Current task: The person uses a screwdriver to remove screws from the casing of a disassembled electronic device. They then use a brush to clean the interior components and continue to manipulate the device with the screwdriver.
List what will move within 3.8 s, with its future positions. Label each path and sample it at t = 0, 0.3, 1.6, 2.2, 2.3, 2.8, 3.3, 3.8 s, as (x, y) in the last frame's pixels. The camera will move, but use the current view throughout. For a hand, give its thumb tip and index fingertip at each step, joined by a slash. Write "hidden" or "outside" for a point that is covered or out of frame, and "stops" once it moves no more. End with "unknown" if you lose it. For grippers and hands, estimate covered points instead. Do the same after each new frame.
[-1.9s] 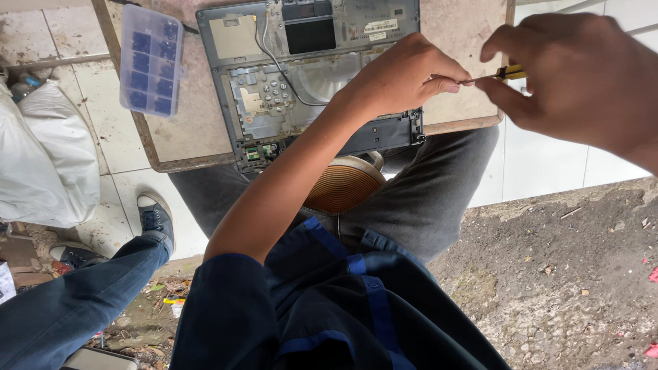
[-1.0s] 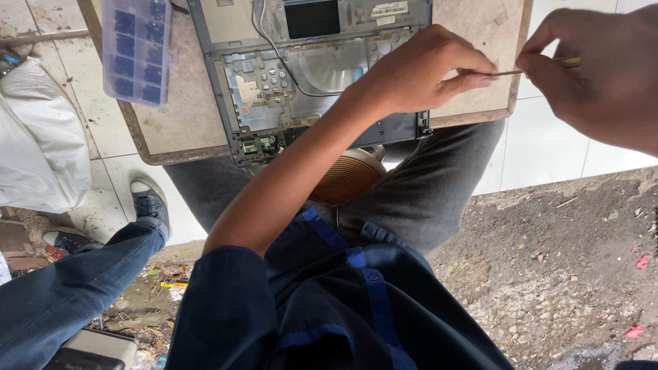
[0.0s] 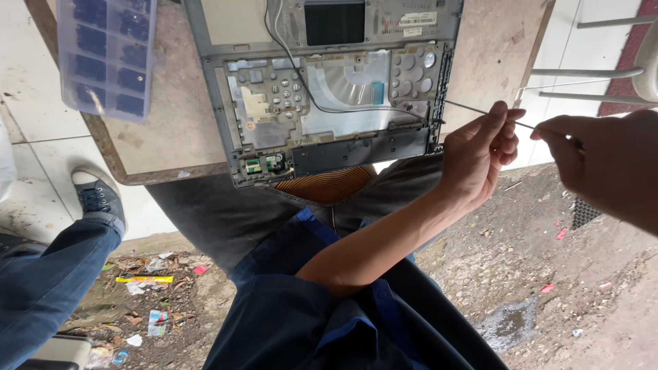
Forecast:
left hand: (502, 113)/(523, 118) (495, 108)/(514, 123) (481, 110)/(497, 123) (481, 103)/(499, 118) (483, 103)/(501, 117) (484, 103)/(501, 117) (479, 100)/(494, 116) (477, 101)/(493, 118)
right hand: (546, 129)/(538, 142) (547, 137)/(566, 165) (523, 135)/(553, 134) (548, 125)/(581, 165) (545, 134)/(569, 149) (561, 131)/(536, 158) (543, 147)/(538, 110) (540, 146)/(540, 134)

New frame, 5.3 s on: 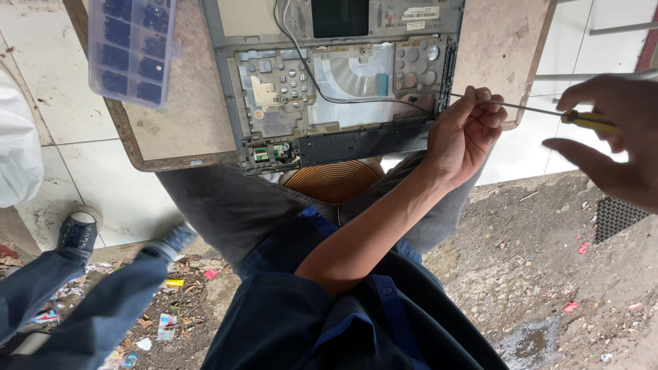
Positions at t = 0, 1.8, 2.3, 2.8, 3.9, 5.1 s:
yellow-handled screwdriver: (537, 110) (537, 116) (540, 109) (533, 124) (435, 92) (445, 97)
left hand: (471, 89)/(484, 102) (468, 90)/(482, 102) (469, 88)/(486, 98) (472, 56)/(492, 79) (442, 33)/(430, 71) (438, 27)/(429, 64)
right hand: (545, 148)/(561, 108) (549, 144)/(570, 85) (565, 127)/(569, 107) (627, 84)/(592, 94) (469, 85)/(466, 84) (467, 113)/(472, 100)

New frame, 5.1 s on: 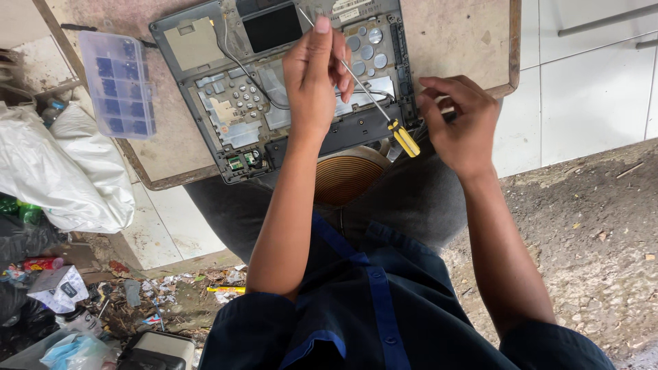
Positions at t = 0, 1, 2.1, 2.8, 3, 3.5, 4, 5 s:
yellow-handled screwdriver: (362, 87) (366, 96) (367, 97) (471, 72) (498, 35) (445, 9) (438, 17) hidden
left hand: (322, 27)/(341, 60) (340, 48)/(355, 82) (341, 50)/(355, 82) (419, 17)/(434, 45) (435, 45)/(419, 61) (418, 59)/(426, 44) (419, 56)/(425, 45) (396, 52)/(387, 68)
right hand: (421, 96)/(421, 81) (409, 83)/(411, 83) (409, 79)/(415, 78) (493, 105)/(504, 86) (555, 17)/(544, 10) outside outside (430, 27)/(438, 30)

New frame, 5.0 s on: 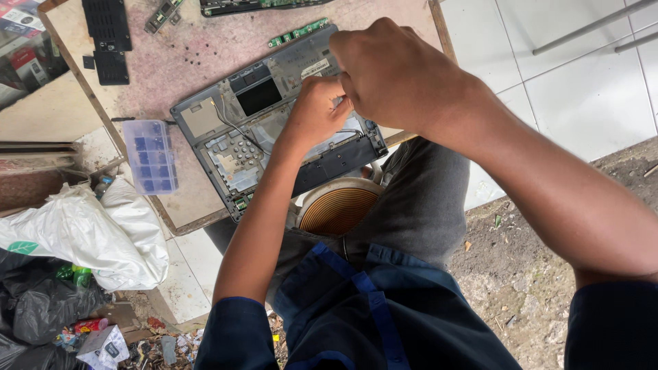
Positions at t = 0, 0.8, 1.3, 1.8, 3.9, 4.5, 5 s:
left hand: (351, 96)/(346, 109) (367, 94)/(366, 91) (380, 89)/(381, 87) (354, 93)/(338, 111) (381, 86)/(360, 94) (375, 79)/(365, 81) (387, 85)/(357, 81)
right hand: (358, 76)/(365, 77) (390, 85)/(362, 92) (405, 82)/(416, 73) (401, 83)/(408, 110) (376, 84)/(386, 79) (353, 89)/(376, 77) (371, 105)/(369, 96)

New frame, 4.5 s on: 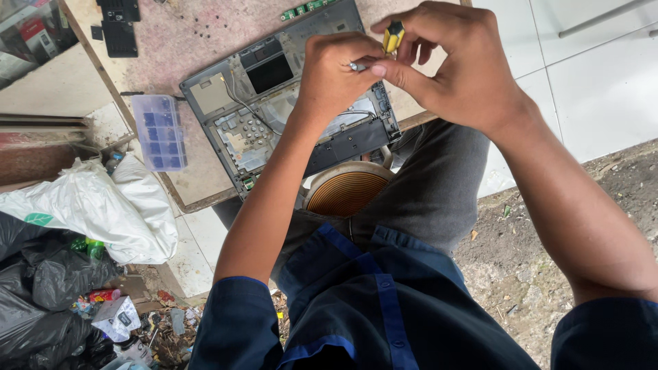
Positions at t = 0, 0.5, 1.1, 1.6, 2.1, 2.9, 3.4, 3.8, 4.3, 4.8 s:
yellow-handled screwdriver: (389, 56) (381, 54) (373, 52) (355, 39) (312, 53) (354, 17) (392, 6) (385, 20) (386, 20) (399, 20)
left hand: (394, 58)/(383, 60) (406, 64)/(375, 59) (405, 54)/(362, 57) (395, 39)/(356, 45) (341, 44)/(323, 62) (399, 40)/(360, 46) (395, 43)/(398, 39) (383, 53)/(385, 44) (383, 54)/(385, 46) (395, 41)/(394, 43)
right hand: (371, 67)/(396, 55) (386, 87)/(385, 76) (380, 83)/(379, 78) (389, 79)/(388, 74) (385, 80)/(379, 80) (409, 8)/(403, 1) unknown

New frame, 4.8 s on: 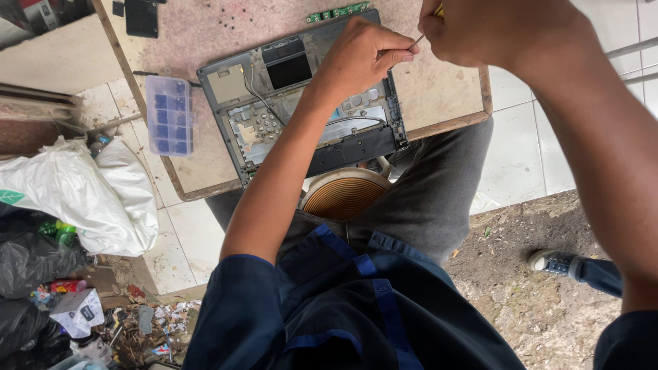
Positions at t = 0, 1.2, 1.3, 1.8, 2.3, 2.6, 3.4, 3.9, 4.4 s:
yellow-handled screwdriver: (423, 36) (421, 46) (416, 45) (408, 43) (409, 46) (403, 37) (381, 13) (364, 21) (372, 47)
left hand: (417, 55)/(415, 56) (412, 63)/(407, 59) (412, 64)/(404, 59) (415, 65)/(401, 56) (416, 66)/(404, 54) (408, 52)/(382, 67) (399, 26)/(408, 13) (357, 35)/(364, 20) (361, 60)/(364, 49)
right hand: (437, 21)/(455, 40) (421, 35)/(462, 30) (455, 27)/(480, 41) unknown

